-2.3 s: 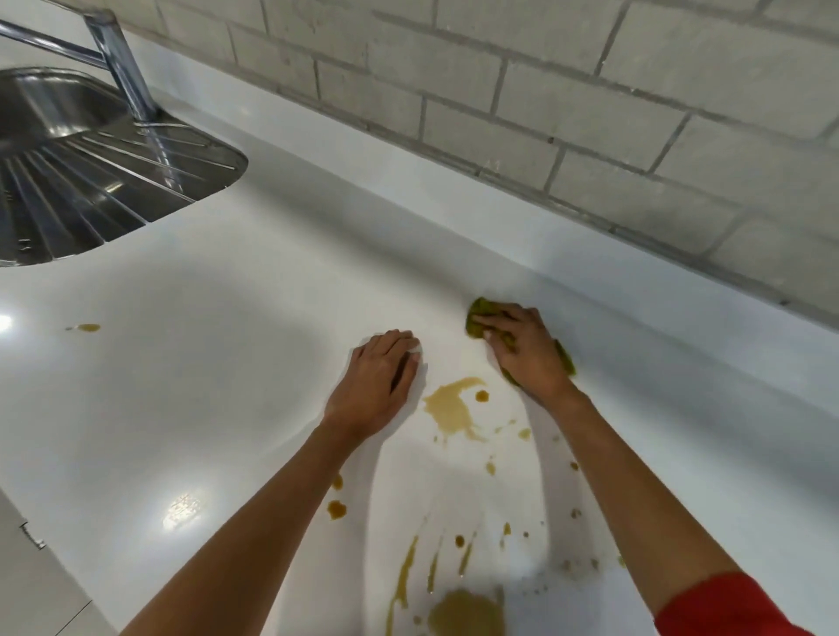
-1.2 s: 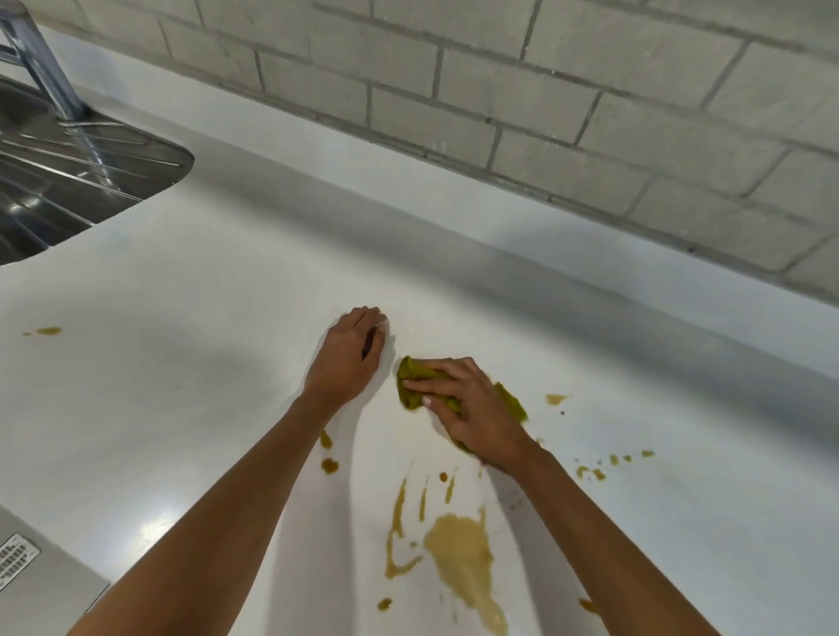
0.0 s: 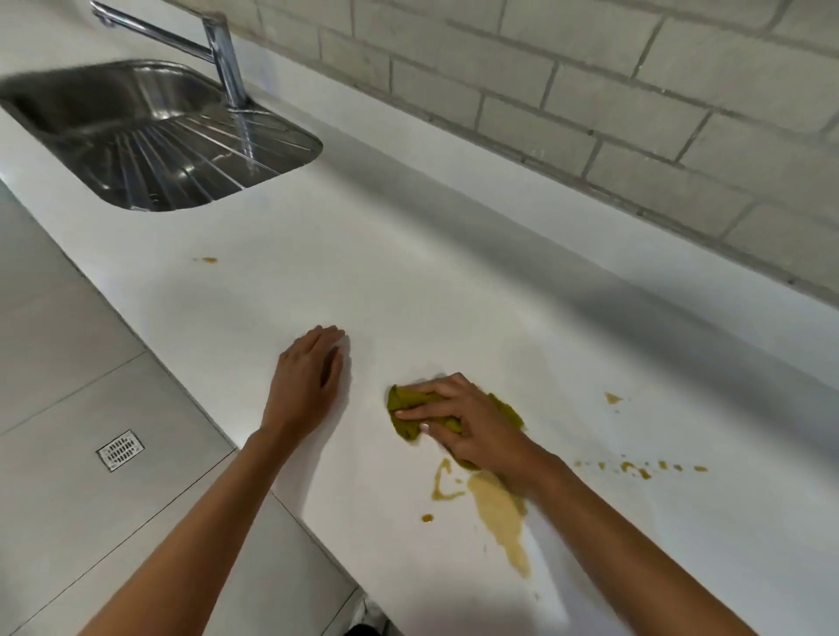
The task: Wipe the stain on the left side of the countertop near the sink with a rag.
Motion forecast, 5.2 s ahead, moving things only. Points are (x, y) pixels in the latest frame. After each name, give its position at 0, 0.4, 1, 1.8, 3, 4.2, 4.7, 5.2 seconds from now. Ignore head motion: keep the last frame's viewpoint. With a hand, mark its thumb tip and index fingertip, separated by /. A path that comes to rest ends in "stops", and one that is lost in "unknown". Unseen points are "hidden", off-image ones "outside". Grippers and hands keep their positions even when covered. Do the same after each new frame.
olive green rag: (443, 417) (437, 416) (453, 451) (328, 311) (325, 302) (436, 490) (429, 510) (456, 518)
left hand: (336, 352)/(344, 338) (329, 372)/(338, 361) (332, 373)/(337, 361) (183, 351)/(183, 334) (173, 345)/(165, 322) (357, 378)/(364, 352) (357, 380)/(366, 355) (362, 381)/(368, 358)
right hand: (420, 422)/(399, 411) (409, 421)/(389, 409) (430, 459)/(408, 448) (306, 306)/(294, 294) (306, 304)/(288, 292) (410, 506)/(388, 489) (403, 531)/(379, 516) (428, 538)/(404, 520)

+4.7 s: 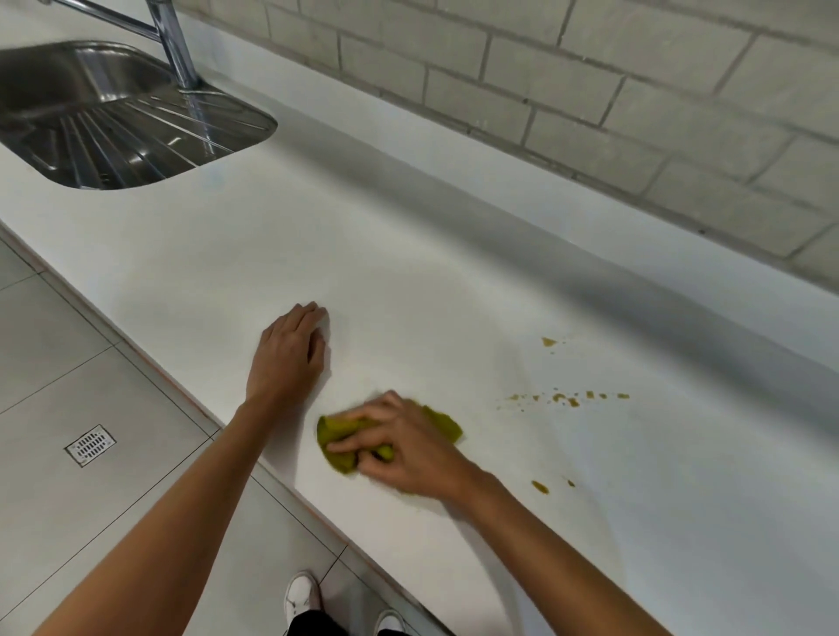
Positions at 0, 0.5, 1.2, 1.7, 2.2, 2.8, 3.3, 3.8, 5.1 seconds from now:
olive green rag: (378, 439) (402, 445) (478, 459) (522, 437) (610, 442) (640, 427) (637, 424) (620, 408) (553, 457)
left hand: (312, 335)/(321, 313) (315, 335)/(322, 316) (310, 339)/(319, 316) (414, 351)/(433, 324) (454, 354)/(466, 332) (455, 356)/(466, 336) (454, 356)/(465, 336) (456, 355)/(467, 333) (440, 354)/(455, 332)
right hand: (354, 458)/(331, 447) (377, 464)/(355, 449) (447, 455)/(436, 431) (498, 433)/(489, 407) (587, 435)/(577, 407) (622, 415)/(620, 388) (616, 415)/(609, 388) (600, 404)/(584, 380) (530, 457)/(506, 434)

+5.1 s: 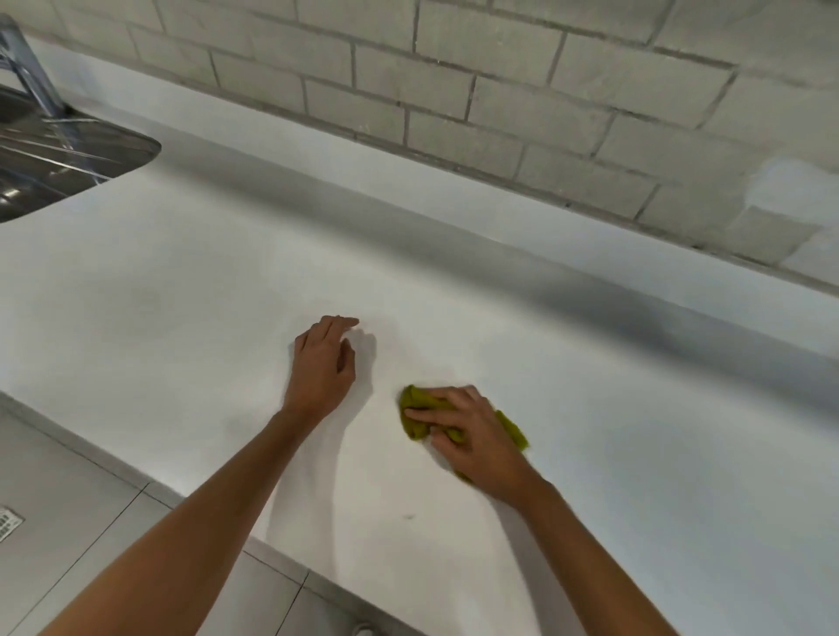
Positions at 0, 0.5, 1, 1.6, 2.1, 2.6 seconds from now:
olive green rag: (451, 422) (388, 363) (525, 436) (391, 542) (500, 543) (462, 592)
left hand: (340, 347)/(354, 325) (286, 417)/(295, 385) (287, 429)/(300, 403) (287, 448)/(304, 420) (303, 465)/(320, 438) (430, 556)/(444, 527)
right hand: (430, 427)/(408, 410) (369, 358)/(359, 341) (510, 429)/(498, 403) (367, 533)/(348, 505) (484, 522)/(486, 489) (427, 627)/(485, 531)

